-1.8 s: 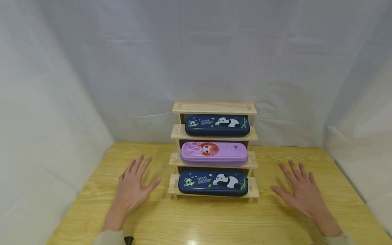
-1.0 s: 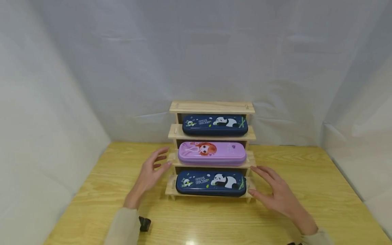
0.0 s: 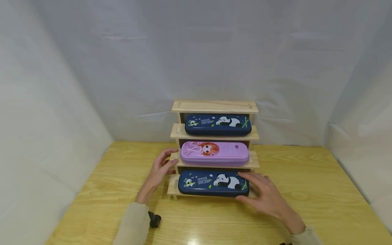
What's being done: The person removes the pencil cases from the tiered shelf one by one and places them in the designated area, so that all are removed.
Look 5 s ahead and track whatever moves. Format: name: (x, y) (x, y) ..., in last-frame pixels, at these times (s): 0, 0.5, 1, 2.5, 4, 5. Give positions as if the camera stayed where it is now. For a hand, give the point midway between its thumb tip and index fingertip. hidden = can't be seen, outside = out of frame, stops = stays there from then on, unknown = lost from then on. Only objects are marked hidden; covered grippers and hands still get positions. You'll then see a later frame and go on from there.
navy panda pencil case: (214, 182) (217, 184) (229, 185) (264, 185) (299, 180) (296, 164)
right hand: (232, 183) (234, 185) (242, 185) (279, 186) (315, 187) (307, 175)

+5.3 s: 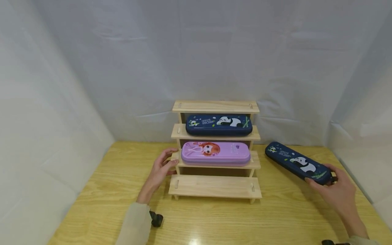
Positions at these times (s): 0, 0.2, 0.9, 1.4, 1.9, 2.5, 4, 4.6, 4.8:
navy panda pencil case: (297, 163) (299, 162) (285, 163) (278, 167) (276, 165) (277, 153) stops
right hand: (306, 171) (306, 170) (295, 174) (282, 182) (280, 181) (283, 174) (248, 157) (238, 152) (236, 151)

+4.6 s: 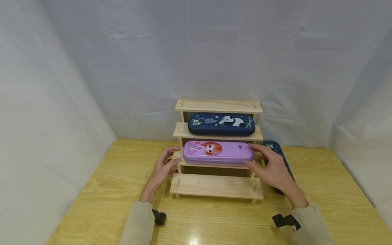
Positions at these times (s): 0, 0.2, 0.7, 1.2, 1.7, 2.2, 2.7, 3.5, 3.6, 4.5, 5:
purple cartoon girl pencil case: (218, 152) (218, 152) (219, 153) (220, 155) (224, 159) (233, 162) (244, 163) (264, 164) (266, 164) (288, 165) (300, 165)
right hand: (240, 152) (238, 151) (237, 155) (236, 158) (241, 162) (250, 167) (262, 169) (279, 173) (281, 173) (303, 178) (314, 180)

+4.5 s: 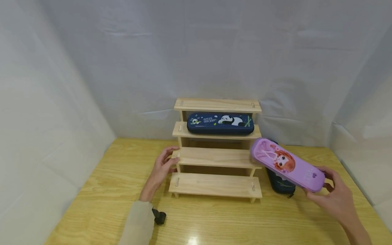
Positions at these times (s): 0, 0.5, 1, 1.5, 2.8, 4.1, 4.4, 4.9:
purple cartoon girl pencil case: (287, 164) (297, 164) (308, 160) (311, 162) (306, 164) (298, 159) stops
right hand: (302, 177) (312, 179) (320, 178) (324, 177) (313, 177) (303, 170) (295, 162) (283, 152)

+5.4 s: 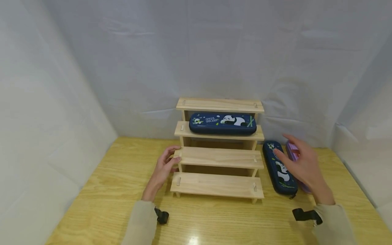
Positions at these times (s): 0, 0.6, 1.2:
right hand: (271, 143) (256, 133) (242, 127)

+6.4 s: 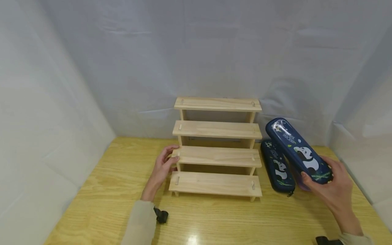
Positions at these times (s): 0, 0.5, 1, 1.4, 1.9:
navy panda pencil case: (298, 150) (307, 154) (317, 157) (326, 160) (334, 163)
right hand: (303, 164) (310, 168) (319, 171) (329, 175) (338, 178)

